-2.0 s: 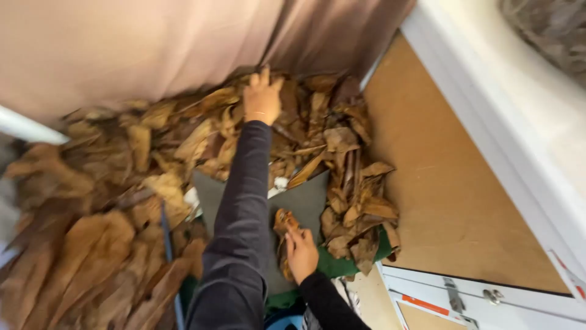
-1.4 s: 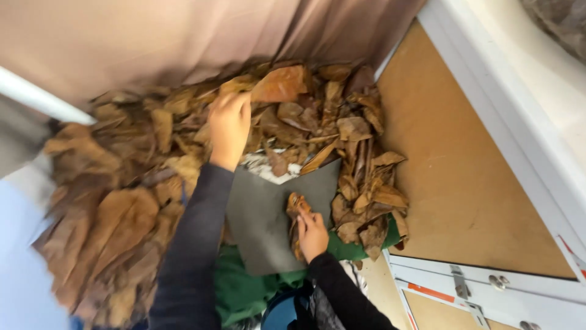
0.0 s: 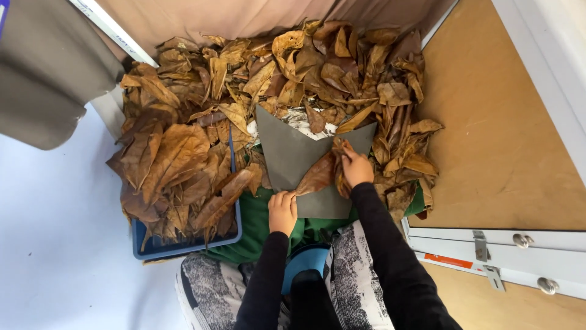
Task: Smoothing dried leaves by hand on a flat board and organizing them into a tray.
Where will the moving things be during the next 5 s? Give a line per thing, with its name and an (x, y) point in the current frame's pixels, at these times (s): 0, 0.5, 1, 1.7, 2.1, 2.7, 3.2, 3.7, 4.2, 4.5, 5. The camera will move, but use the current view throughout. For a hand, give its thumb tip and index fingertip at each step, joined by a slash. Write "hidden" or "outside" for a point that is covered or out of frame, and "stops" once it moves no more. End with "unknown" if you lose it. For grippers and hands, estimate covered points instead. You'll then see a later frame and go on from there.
crumpled brown wiping cloth: (342, 163) (322, 167) (313, 173) (343, 160) (305, 184) (316, 165) (342, 159) (376, 180) (297, 191) (327, 178) (299, 188)
narrow reddish-brown dried leaf: (318, 175) (315, 175) (325, 169) (319, 173) (329, 164) (324, 168) (319, 173) (318, 160) (318, 167) (313, 168) (318, 167)
left hand: (294, 197)/(295, 195) (294, 197)/(294, 196) (294, 195)/(294, 195) (294, 195)/(293, 194) (293, 195)/(293, 195) (294, 195)/(294, 194) (295, 194)/(294, 194) (279, 179)/(276, 180) (287, 188)/(282, 196) (287, 192)/(284, 198) (289, 195)/(285, 199)
right hand: (343, 156)/(343, 148) (325, 171)/(323, 163) (316, 174)/(320, 172) (346, 155)/(346, 147) (308, 183)/(306, 181) (321, 170)/(322, 167) (344, 161)/(345, 153) (385, 167)/(389, 160) (298, 194)/(295, 186) (323, 174)/(325, 171) (305, 190)/(303, 192)

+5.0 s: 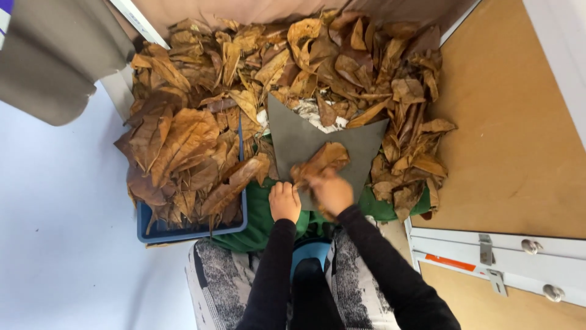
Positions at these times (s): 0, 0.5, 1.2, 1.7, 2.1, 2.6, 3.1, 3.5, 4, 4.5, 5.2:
crumpled brown wiping cloth: (306, 182) (338, 149) (335, 165) (306, 177) (339, 154) (296, 177) (343, 168) (334, 176) stops
narrow reddish-brown dried leaf: (326, 161) (318, 165) (318, 164) (328, 157) (319, 165) (327, 159) (320, 162) (223, 102) (162, 130) (200, 130) (200, 130)
left hand: (295, 188)/(290, 192) (296, 186)/(291, 191) (296, 187)/(292, 192) (296, 186)/(292, 191) (296, 187)/(292, 191) (295, 189)/(291, 192) (293, 184)/(290, 190) (193, 163)/(196, 174) (146, 170)/(137, 180) (313, 88)/(306, 80) (313, 55)/(312, 45)
right hand: (312, 184)/(310, 185) (344, 150)/(340, 140) (339, 167)/(333, 157) (308, 179)/(306, 177) (342, 156)/(343, 152) (301, 182)/(295, 176) (349, 158)/(352, 152) (339, 171)/(340, 162) stops

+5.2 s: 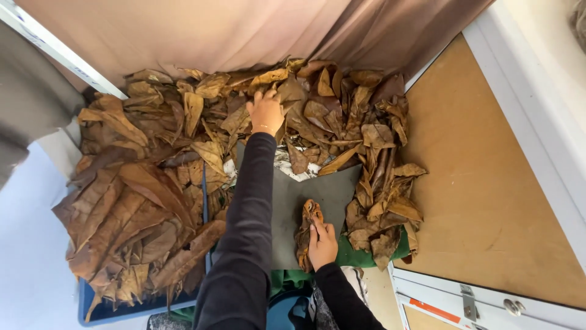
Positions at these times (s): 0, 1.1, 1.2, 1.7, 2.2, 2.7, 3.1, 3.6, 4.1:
crumpled brown wiping cloth: (308, 231) (356, 243) (357, 247) (285, 244) (328, 197) (277, 242) (319, 192) (282, 239) (333, 204)
broad brown dried leaf: (289, 93) (298, 221) (302, 220) (311, 212) (304, 218) (311, 212) (300, 220) (314, 213) (306, 217)
left hand: (281, 106)/(280, 96) (292, 196)/(296, 177) (293, 202)/(290, 178) (280, 255)/(279, 254) (276, 257)/(279, 253) (273, 255)/(272, 256) stops
right hand: (313, 226)/(313, 216) (370, 228)/(375, 225) (370, 232)/(375, 227) (289, 247)/(285, 237) (330, 200)/(330, 189) (284, 248)/(276, 237) (322, 196)/(319, 184) (289, 244)/(284, 238) (336, 208)/(333, 198)

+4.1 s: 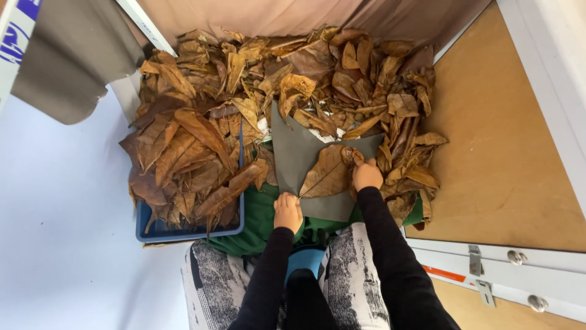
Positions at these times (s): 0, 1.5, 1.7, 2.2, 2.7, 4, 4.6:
crumpled brown wiping cloth: (353, 163) (297, 183) (327, 166) (333, 166) (347, 158) (319, 165) (359, 158)
right hand: (355, 167)/(354, 158) (305, 193)/(299, 187) (333, 178)/(326, 171) (336, 173)/(336, 162) (346, 172)/(350, 159) (318, 171)/(317, 160) (358, 159)/(363, 150)

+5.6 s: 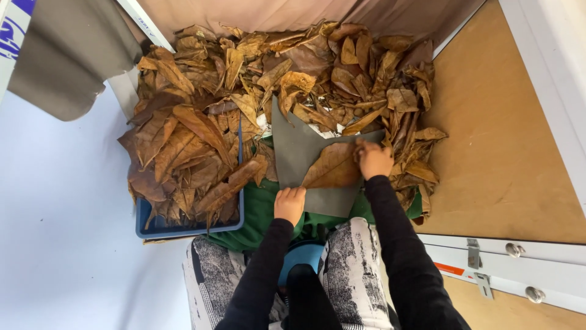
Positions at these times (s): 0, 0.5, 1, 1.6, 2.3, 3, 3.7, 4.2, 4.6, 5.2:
crumpled brown wiping cloth: (363, 151) (345, 155) (327, 150) (294, 180) (340, 162) (352, 164) (341, 159) (294, 180) (342, 160) (297, 178)
broad brown dried leaf: (333, 166) (318, 168) (314, 172) (326, 166) (318, 170) (321, 171) (317, 171) (324, 167) (318, 170) (326, 166)
left hand: (303, 191)/(303, 191) (287, 185)/(286, 186) (290, 190)/(288, 186) (292, 193)/(286, 186) (290, 190)/(287, 188) (289, 192)/(288, 190) stops
right hand: (361, 152)/(364, 143) (342, 157)/(343, 144) (327, 154)/(321, 144) (296, 185)/(291, 177) (341, 164)/(342, 153) (352, 164)/(352, 157) (340, 157)/(338, 148) (292, 187)/(288, 180) (341, 161)/(342, 151) (298, 180)/(295, 171)

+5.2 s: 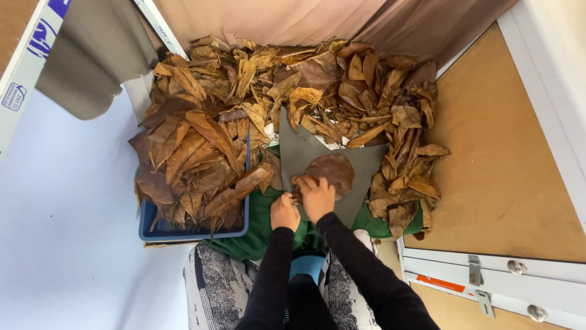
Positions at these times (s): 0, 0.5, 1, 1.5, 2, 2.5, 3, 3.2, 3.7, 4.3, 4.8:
crumpled brown wiping cloth: (301, 187) (353, 175) (338, 181) (339, 181) (340, 180) (342, 181) (341, 181) (340, 183) (383, 193) (316, 199) (358, 176)
broad brown dried leaf: (329, 176) (322, 180) (199, 99) (168, 143) stops
small oval brown dried leaf: hidden hidden hidden hidden hidden hidden (263, 54) (304, 88) (345, 187) (342, 183) (335, 189)
left hand: (293, 204)/(290, 196) (289, 198)/(288, 197) (171, 164)/(175, 164) (177, 185)/(152, 185) (280, 88)/(279, 85) (278, 81)/(273, 83) (277, 16)/(272, 20) (308, 73)/(305, 71) (341, 177)/(343, 165) (312, 214)/(310, 214) (315, 214)/(312, 214)
right hand: (302, 189)/(300, 180) (353, 175)/(356, 166) (336, 185)/(337, 174) (337, 185)/(338, 173) (339, 184)/(340, 171) (339, 185)/(341, 172) (340, 186)/(341, 174) (341, 186)/(342, 175) (389, 194)/(393, 185) (315, 203)/(310, 194) (357, 174)/(357, 168)

